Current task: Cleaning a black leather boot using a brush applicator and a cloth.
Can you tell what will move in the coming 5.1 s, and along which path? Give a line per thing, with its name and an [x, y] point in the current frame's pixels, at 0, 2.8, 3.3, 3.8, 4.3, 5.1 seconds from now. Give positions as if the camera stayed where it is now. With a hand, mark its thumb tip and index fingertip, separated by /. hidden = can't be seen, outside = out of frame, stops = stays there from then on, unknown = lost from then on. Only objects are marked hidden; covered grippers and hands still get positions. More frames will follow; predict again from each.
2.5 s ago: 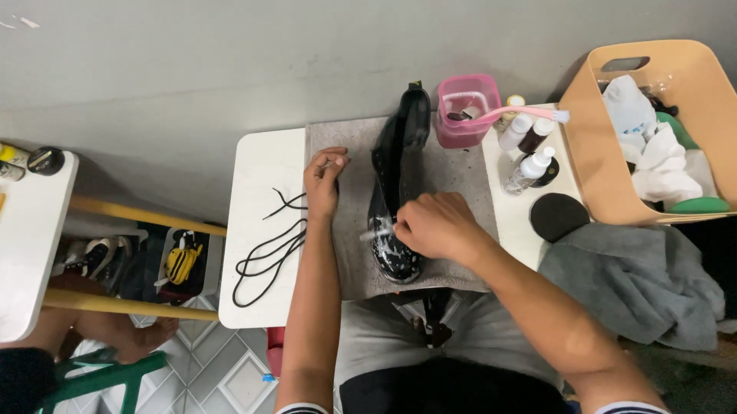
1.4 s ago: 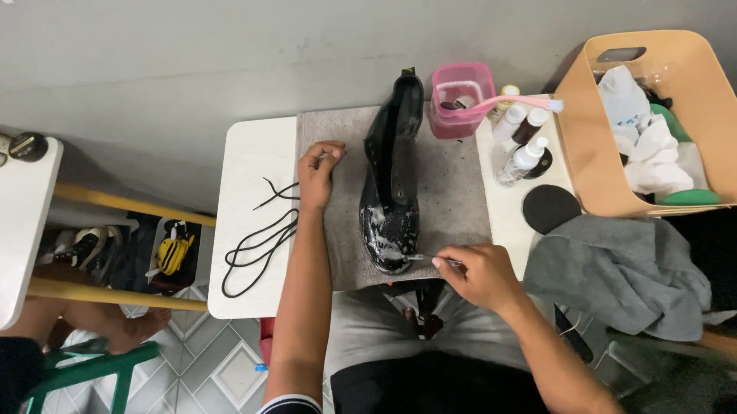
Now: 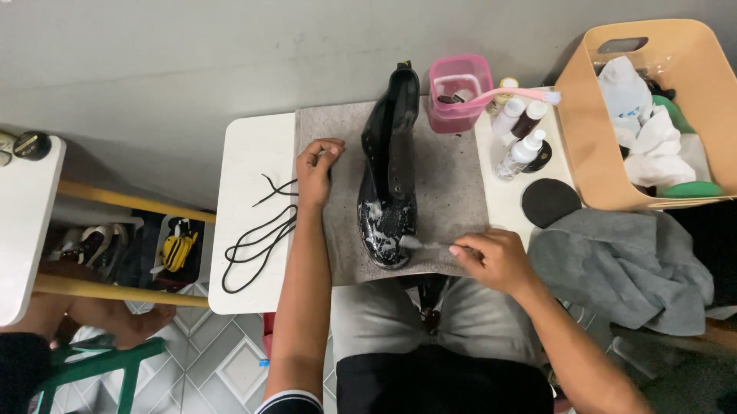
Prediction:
clear grey toothbrush: [432, 245] [460, 99] stops
grey cloth: [622, 270] [534, 300] [488, 243] [456, 245] [444, 282] [431, 281]
left hand: [338, 146]/[343, 148] outside/[618, 404] [347, 172]/[347, 173] [391, 277]/[339, 210] [383, 274]/[342, 215] [367, 273]/[349, 221]
right hand: [454, 246]/[453, 249] [703, 413]/[710, 403] [622, 368]/[624, 356] [516, 319]/[512, 305] [425, 279]/[416, 263] [400, 291]/[393, 263]

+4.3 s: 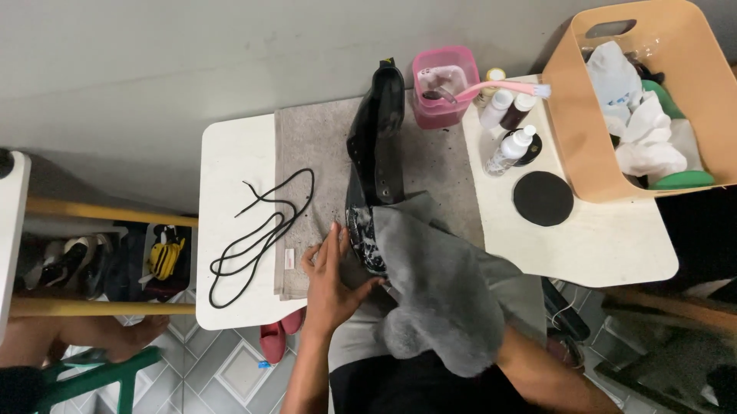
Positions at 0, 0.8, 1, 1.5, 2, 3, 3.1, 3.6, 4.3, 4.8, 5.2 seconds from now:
black leather boot: [375, 170] [375, 170] [375, 170] [375, 170] [383, 155] [366, 188] stops
grey cloth: [440, 282] [427, 284] [435, 269] [397, 258] [406, 258] [430, 261] [437, 266] [419, 263] [418, 259] [417, 247] [417, 247]
left hand: [378, 280]/[332, 224] [362, 280]/[340, 230] [383, 277]/[332, 228] [365, 272]/[318, 246] [356, 265]/[315, 231] [383, 277]/[329, 228] [383, 277]/[333, 228] [378, 278]/[346, 231] [356, 284]/[342, 229] [365, 280]/[338, 228] [370, 277]/[339, 226]
right hand: [421, 280]/[411, 265] [396, 297]/[387, 268] [406, 268]/[395, 233] [355, 286]/[335, 254] [372, 252]/[364, 214] [443, 282]/[430, 279] [460, 264]/[442, 255] [434, 265]/[426, 254] [414, 275]/[407, 277] [394, 268]/[384, 258] [388, 259]/[378, 227]

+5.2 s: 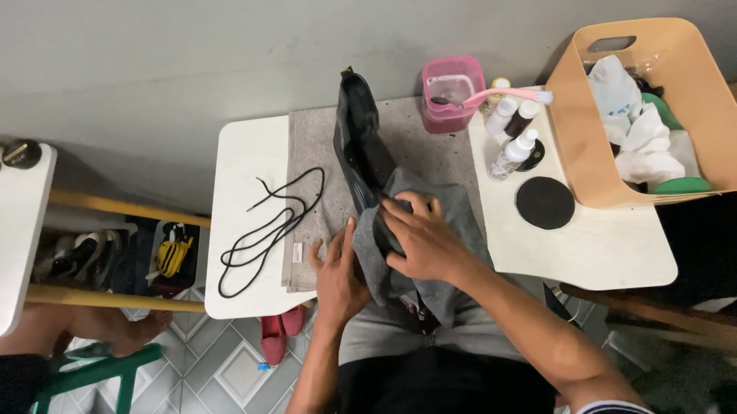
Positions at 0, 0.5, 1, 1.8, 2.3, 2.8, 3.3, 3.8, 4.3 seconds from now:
black leather boot: [366, 159] [366, 159] [366, 159] [383, 176] [383, 173] [388, 153] [382, 157] stops
grey cloth: [420, 239] [422, 241] [452, 253] [606, 261] [550, 278] [627, 253] [630, 260] stops
left hand: [374, 268]/[347, 215] [367, 272]/[338, 217] [363, 267]/[342, 223] [369, 149]/[355, 156] [369, 141]/[360, 157] [389, 150]/[369, 150] [413, 239]/[415, 217] [457, 344]/[470, 291] [373, 229]/[316, 180]
right hand: [392, 250]/[384, 219] [392, 256]/[374, 240] [475, 274]/[464, 267] [526, 286]/[540, 225] [572, 287]/[573, 257] [660, 255]/[665, 233] [632, 290]/[639, 273] [548, 322]/[513, 266] [513, 326]/[474, 302]

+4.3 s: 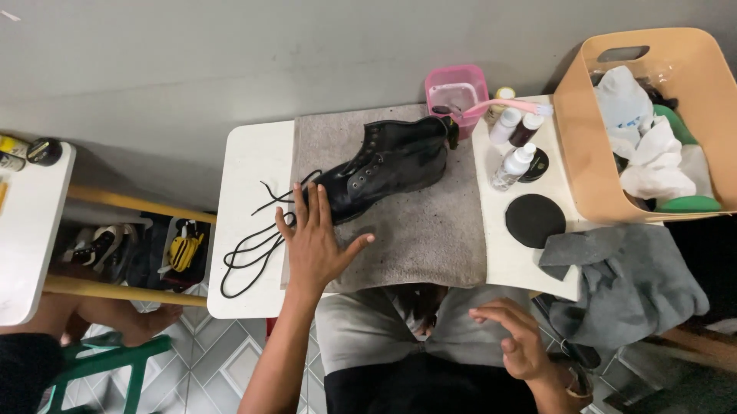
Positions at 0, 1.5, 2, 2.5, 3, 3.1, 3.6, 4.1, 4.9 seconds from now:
black leather boot: [380, 164] [388, 164] [388, 167] [368, 179] [374, 185] [374, 186] [365, 181] stops
clear grey toothbrush: hidden hidden [458, 103] [468, 110] [467, 125] [463, 125] [421, 159] [378, 235] [398, 218]
left hand: [373, 237]/[319, 186] [370, 160]/[371, 160] [353, 144]/[360, 157] [338, 150]/[348, 159] [341, 170]/[344, 175] [344, 171]/[348, 174] [334, 173]/[341, 168] [337, 179]/[344, 168] [330, 177]/[341, 174]
right hand: [508, 342]/[471, 314] [498, 293]/[495, 282] [468, 111]/[467, 107] [462, 121]/[459, 107] [467, 151]/[471, 137] [466, 154]/[470, 139] [460, 190]/[448, 178] [418, 243]/[408, 255] [433, 231]/[427, 245]

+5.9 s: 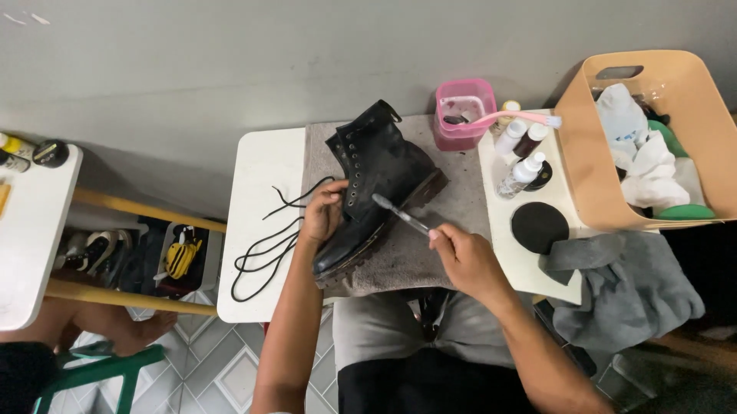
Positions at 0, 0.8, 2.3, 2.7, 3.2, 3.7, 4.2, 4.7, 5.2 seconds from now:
clear grey toothbrush: [407, 217] [382, 235] [401, 245] [466, 178] [477, 123] [467, 118] stops
white spray bottle: [521, 175] [521, 175] [521, 175] [521, 175] [525, 173] [528, 171] [501, 238] [461, 228] [446, 231]
right hand: [431, 241]/[430, 258] [408, 253]/[421, 278] [432, 250]/[432, 268] [490, 210]/[477, 209] [491, 148]/[509, 124] [510, 170]/[541, 148] [517, 245]/[488, 197] [458, 221]/[455, 181] [445, 216]/[435, 190]

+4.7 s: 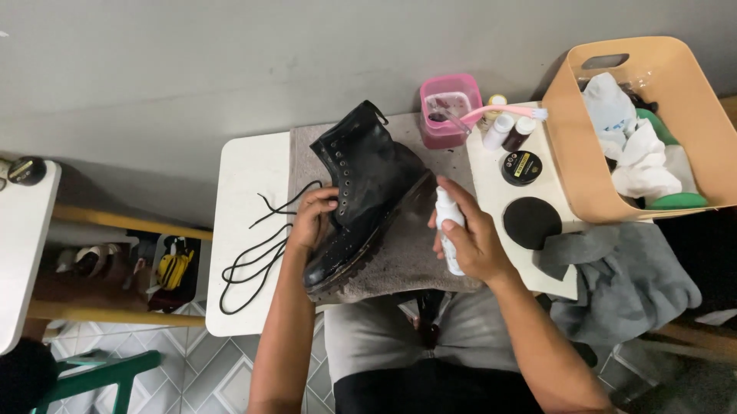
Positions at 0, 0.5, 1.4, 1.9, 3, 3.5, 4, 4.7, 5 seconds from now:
clear grey toothbrush: [451, 116] [451, 116] [451, 116] [451, 116] [451, 116] [451, 116] [452, 114] [468, 130] [396, 226]
white spray bottle: [450, 230] [436, 233] [462, 210] [455, 241] [561, 155] [558, 132] stops
right hand: [448, 222]/[443, 181] [434, 217]/[422, 191] [462, 197]/[457, 167] [454, 233]/[446, 203] [549, 156]/[576, 137] [550, 140]/[594, 106] [458, 130]/[454, 119] [493, 152]/[486, 149] [437, 228]/[435, 238]

